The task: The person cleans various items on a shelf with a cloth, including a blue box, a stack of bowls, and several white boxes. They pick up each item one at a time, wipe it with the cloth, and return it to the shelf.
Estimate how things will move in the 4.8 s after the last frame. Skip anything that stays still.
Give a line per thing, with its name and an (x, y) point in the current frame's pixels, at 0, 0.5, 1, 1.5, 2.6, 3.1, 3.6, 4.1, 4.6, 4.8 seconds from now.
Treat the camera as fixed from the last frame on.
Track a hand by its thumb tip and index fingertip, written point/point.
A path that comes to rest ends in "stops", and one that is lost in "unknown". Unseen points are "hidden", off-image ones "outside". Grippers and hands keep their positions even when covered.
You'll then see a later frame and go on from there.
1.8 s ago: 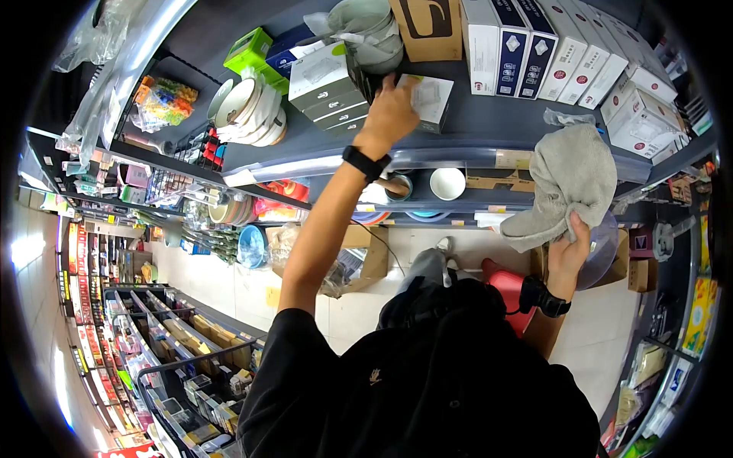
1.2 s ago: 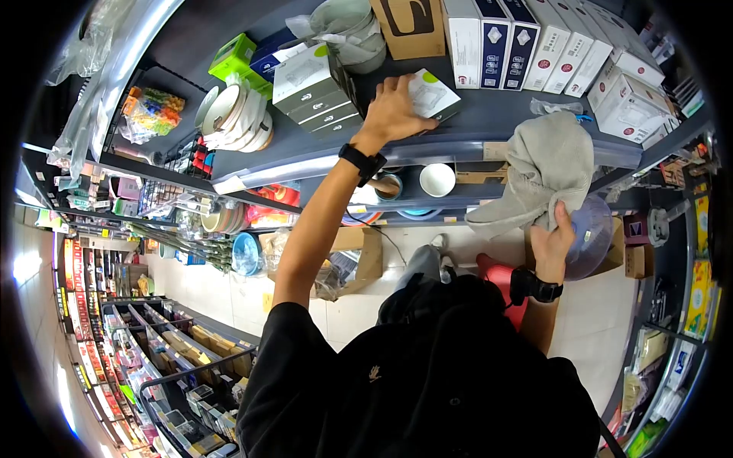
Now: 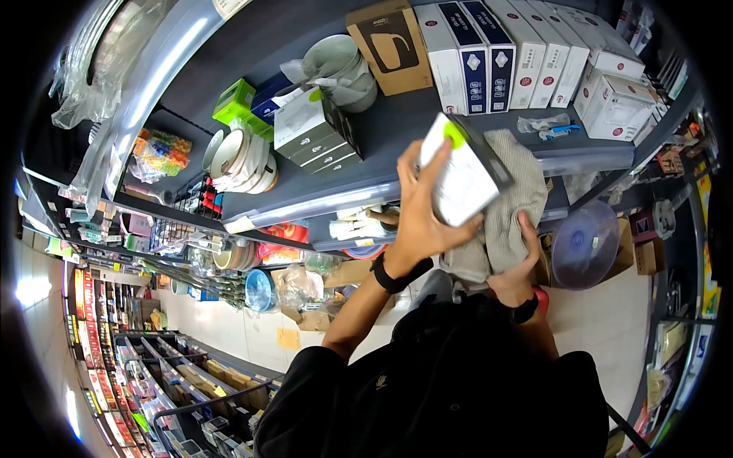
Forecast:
light gray cleaning cloth: (512, 200) (531, 173) (478, 230) (432, 246) (359, 243) (421, 120) (392, 134) (397, 140) (376, 174) (396, 164)
white and gray box with green dot: (463, 169) (473, 201) (430, 221) (381, 235) (355, 215) (350, 269) (335, 278) (331, 284) (344, 270) (335, 274)
left hand: (475, 221)/(454, 144) (474, 221)/(438, 155) (424, 216)/(420, 197) (340, 224)/(384, 201) (326, 211)/(371, 193) (313, 249)/(367, 229) (300, 261)/(342, 237) (299, 266)/(338, 244) (310, 249)/(354, 233) (304, 253)/(346, 234)
right hand: (527, 213)/(511, 189) (508, 203)/(500, 187) (470, 257)/(488, 214) (428, 273)/(429, 223) (362, 259)/(339, 223) (394, 106)/(404, 80) (378, 136)/(383, 111) (392, 145)/(393, 120) (373, 173)/(381, 148) (386, 171)/(390, 148)

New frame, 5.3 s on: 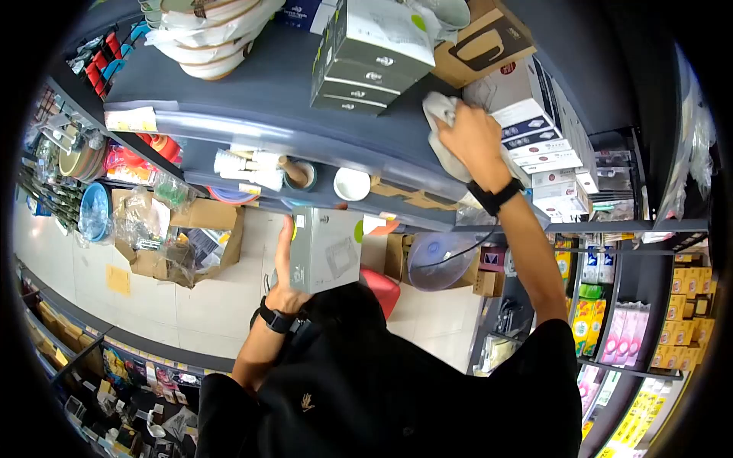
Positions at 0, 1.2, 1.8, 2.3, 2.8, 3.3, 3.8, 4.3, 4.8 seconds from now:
light gray cleaning cloth: (444, 132) (468, 156) (505, 183) stops
white and gray box with green dot: (326, 248) (328, 256) (446, 101) (430, 41) (411, 24) (412, 20) stops
left hand: (282, 210)/(344, 205) (262, 230)/(312, 213) (386, 23)/(405, 50) (420, 72)/outside (396, 54)/outside (388, 45)/outside (386, 43)/outside (490, 164)/(489, 94) (527, 59)/(516, 1)
right hand: (437, 115)/(455, 108) (470, 156)/(478, 135) (506, 137)/(483, 74) (457, 46)/(461, 36) (417, 61)/(450, 20) (413, 61)/(455, 27) (417, 58)/(446, 32) (532, 195)/(562, 179) (543, 240)/(555, 232)

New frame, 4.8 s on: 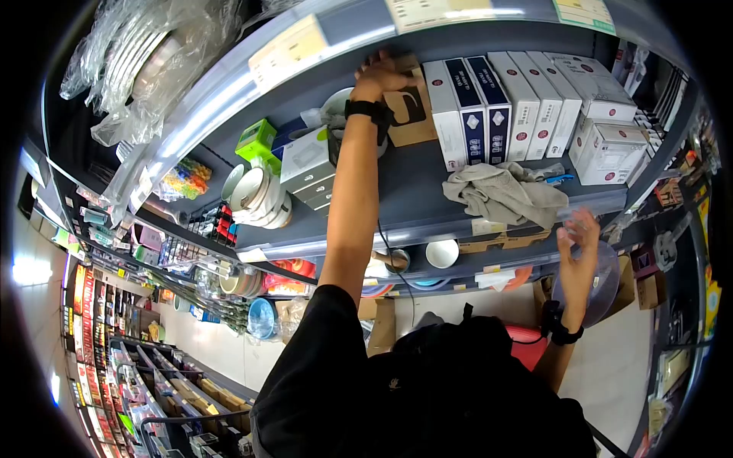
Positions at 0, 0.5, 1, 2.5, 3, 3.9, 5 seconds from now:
light gray cleaning cloth: (504, 192) (504, 192) (486, 188) (428, 110) (418, 127) (517, 146) (416, 196)
brown cardboard kettle box: (407, 103) (411, 113) (408, 157) (389, 156) (385, 165) (393, 188) (353, 228)
left hand: (424, 80)/(382, 48) (411, 125)/(392, 80) (409, 161)/(379, 111) (411, 170)/(361, 136) (406, 179)/(363, 143) (398, 224)/(348, 171) (362, 258)/(313, 213)
right hand: (564, 227)/(579, 208) (547, 214)/(562, 189) (475, 208)/(479, 164) (401, 117)/(410, 81) (394, 140)/(389, 109) (498, 126)/(510, 107) (392, 206)/(408, 173)

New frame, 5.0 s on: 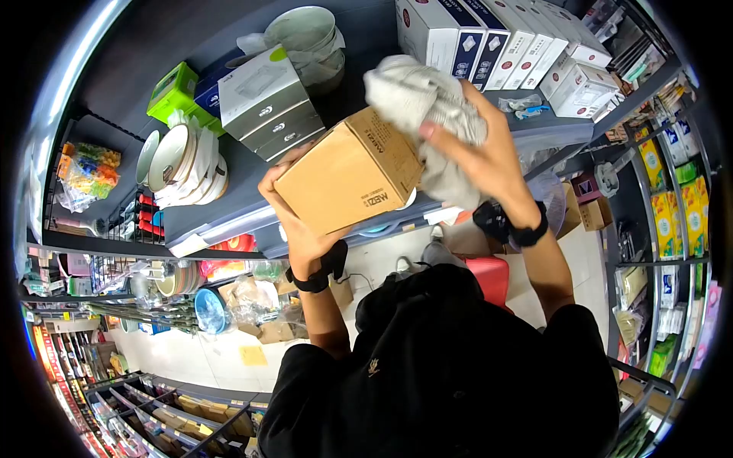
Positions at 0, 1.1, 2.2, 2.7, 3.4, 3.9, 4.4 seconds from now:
light gray cleaning cloth: (429, 120) (477, 112) (531, 52) (514, 73) (325, 200) (306, 185) (369, 157)
brown cardboard kettle box: (347, 172) (381, 127) (434, 87) (405, 78) (387, 77) (412, 84) (522, 94)
left hand: (367, 211)/(283, 160) (393, 179)/(318, 105) (436, 119)/(374, 49) (406, 96)/(337, 56) (297, 204)/(278, 182) (299, 197)/(263, 178) (399, 190)/(322, 136)
right hand: (423, 130)/(432, 88) (468, 100)/(474, 76) (526, 41)/(552, 17) (501, 67)/(513, 30) (434, 49)/outside (460, 97)/(433, 32) (495, 159)/(503, 77)

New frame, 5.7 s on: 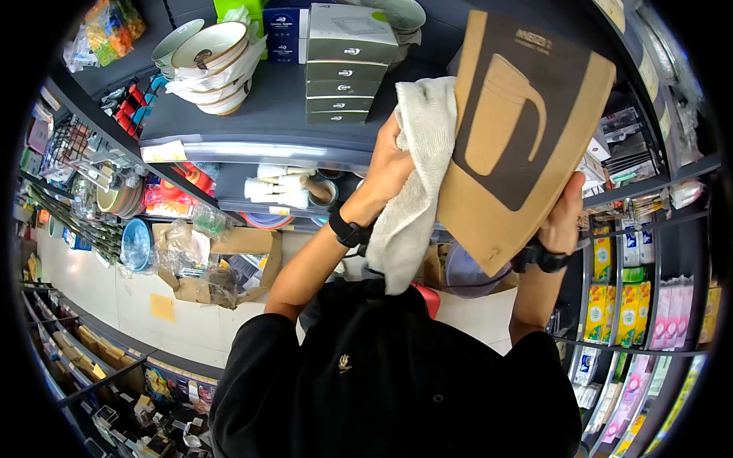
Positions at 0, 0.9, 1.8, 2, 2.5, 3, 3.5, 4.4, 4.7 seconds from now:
light gray cleaning cloth: (418, 172) (510, 126) (486, 205) (493, 149) (430, 157) (474, 147) (478, 136) (503, 176) (490, 151)
brown cardboard kettle box: (518, 135) (482, 219) (536, 131) (511, 185) (478, 154) (525, 160) (522, 165) (553, 130) (556, 148)
left hand: (439, 145)/(426, 97) (514, 145)/(540, 102) (485, 226)/(508, 197) (476, 158)/(509, 115) (466, 164)/(420, 100) (473, 168)/(476, 98) (466, 147)/(480, 88) (475, 195)/(521, 167) (473, 162)/(518, 124)
right hand: (583, 181)/(549, 134) (547, 184)/(519, 145) (578, 169)/(551, 135) (514, 188)/(497, 157) (540, 169)/(522, 134) (540, 176)/(523, 153) (542, 210)/(518, 166) (552, 164)/(529, 134) (534, 174)/(561, 147)

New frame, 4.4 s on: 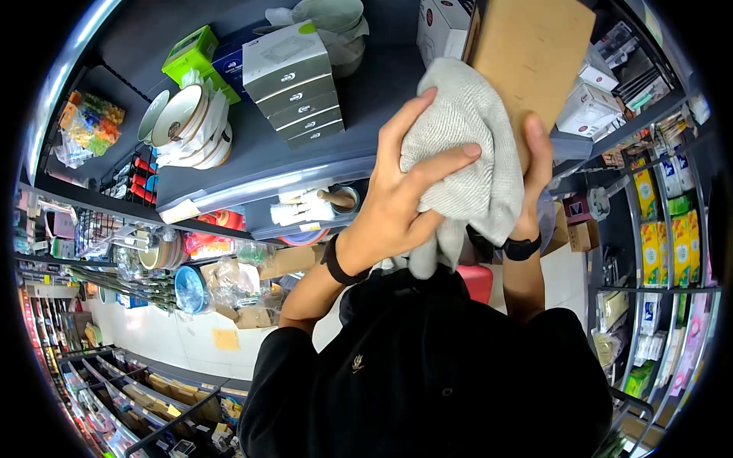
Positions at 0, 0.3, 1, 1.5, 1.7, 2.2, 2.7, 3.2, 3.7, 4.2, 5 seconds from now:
light gray cleaning cloth: (464, 155) (436, 132) (404, 129) (393, 199) (374, 193) (381, 172) (355, 214) (362, 221) (347, 231) (320, 246) (267, 175)
brown cardboard kettle box: (527, 74) (530, 94) (539, 131) (495, 100) (439, 76) (434, 56) (404, 56) (399, 36) (396, 21) stops
left hand: (444, 182)/(475, 139) (429, 148)/(449, 92) (405, 141)/(406, 120) (389, 185)/(383, 161) (388, 180)/(358, 156) (396, 189)/(360, 153) (370, 228)/(335, 197) (376, 236)/(343, 204) (360, 245)/(326, 215) (334, 257)/(296, 231) (235, 145)/(265, 130)
right hand: (532, 117)/(501, 88) (501, 140)/(540, 91) (503, 175)/(509, 130) (459, 171)/(463, 132) (434, 146)/(439, 101) (432, 65)/(478, 36) (432, 54)/outside (410, 28)/outside (407, 11)/outside (348, 18)/outside (345, 109)/(336, 83)

